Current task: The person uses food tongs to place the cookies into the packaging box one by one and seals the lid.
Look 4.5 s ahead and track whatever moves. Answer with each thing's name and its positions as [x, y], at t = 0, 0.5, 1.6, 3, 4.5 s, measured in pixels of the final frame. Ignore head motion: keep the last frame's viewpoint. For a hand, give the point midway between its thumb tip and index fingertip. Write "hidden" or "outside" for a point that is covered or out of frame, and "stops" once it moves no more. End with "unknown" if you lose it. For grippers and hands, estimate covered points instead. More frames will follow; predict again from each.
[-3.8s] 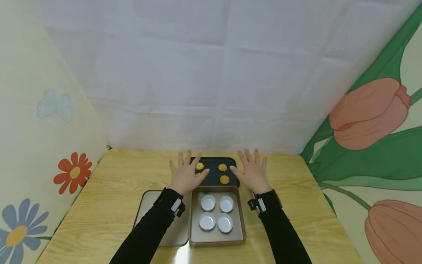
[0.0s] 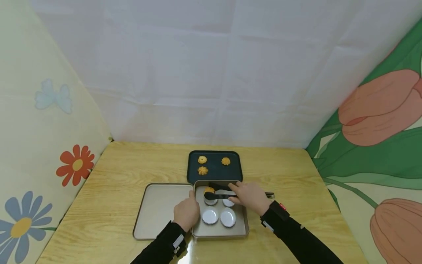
black-tipped metal tongs: [237, 194] [238, 196] [248, 164] [260, 191] [233, 167]
ridged orange cookie: [226, 161] [226, 161] [226, 161] [231, 184] [228, 199]
right hand: [224, 193] [224, 196] [238, 167] [248, 192] [221, 168]

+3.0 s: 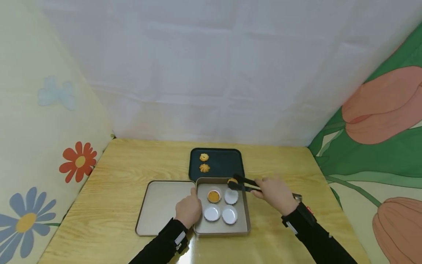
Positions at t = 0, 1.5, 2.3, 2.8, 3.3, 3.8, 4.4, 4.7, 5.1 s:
black-tipped metal tongs: [262, 189] [235, 165] [225, 163] [224, 163] [227, 164] [229, 165] [232, 163] [242, 173] [246, 204]
ridged orange cookie: [233, 182] [229, 197] stops
flower-shaped golden cookie: [204, 168] [204, 168] [204, 168] [203, 167] [206, 166] [207, 167] [208, 169] [208, 170] [214, 200]
right hand: [250, 190] [223, 166] [213, 168] [212, 169] [217, 169] [218, 171] [220, 167] [227, 175] [234, 207]

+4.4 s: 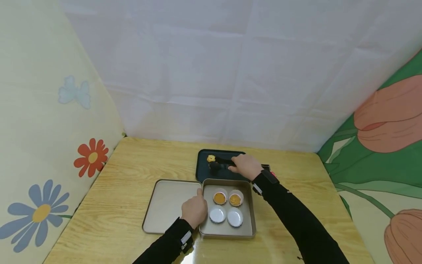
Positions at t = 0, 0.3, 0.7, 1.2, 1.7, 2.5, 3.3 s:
black-tipped metal tongs: [238, 165] [248, 175] [251, 207] [247, 212] [249, 210] [233, 157] [229, 155]
flower-shaped golden cookie: [214, 170] [214, 171] [219, 201] [216, 211] [218, 213] [219, 216] [219, 216]
right hand: [226, 169] [233, 177] [239, 210] [235, 216] [235, 211] [222, 161] [219, 160]

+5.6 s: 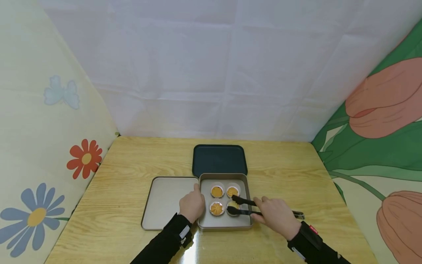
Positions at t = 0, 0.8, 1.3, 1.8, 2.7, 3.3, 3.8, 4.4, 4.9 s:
black-tipped metal tongs: [263, 210] [277, 186] [272, 191] [271, 192] stops
square metal box lid: [171, 202] [171, 202] [171, 202] [171, 202] [171, 202] [171, 204] [167, 199] [209, 163] [226, 186]
left hand: [192, 192] [192, 192] [193, 192] [192, 192] [189, 195] [189, 231] [179, 217] [178, 182] [193, 183]
right hand: [249, 210] [269, 180] [266, 185] [264, 188] [263, 193] [266, 186] [264, 187] [234, 180] [244, 177]

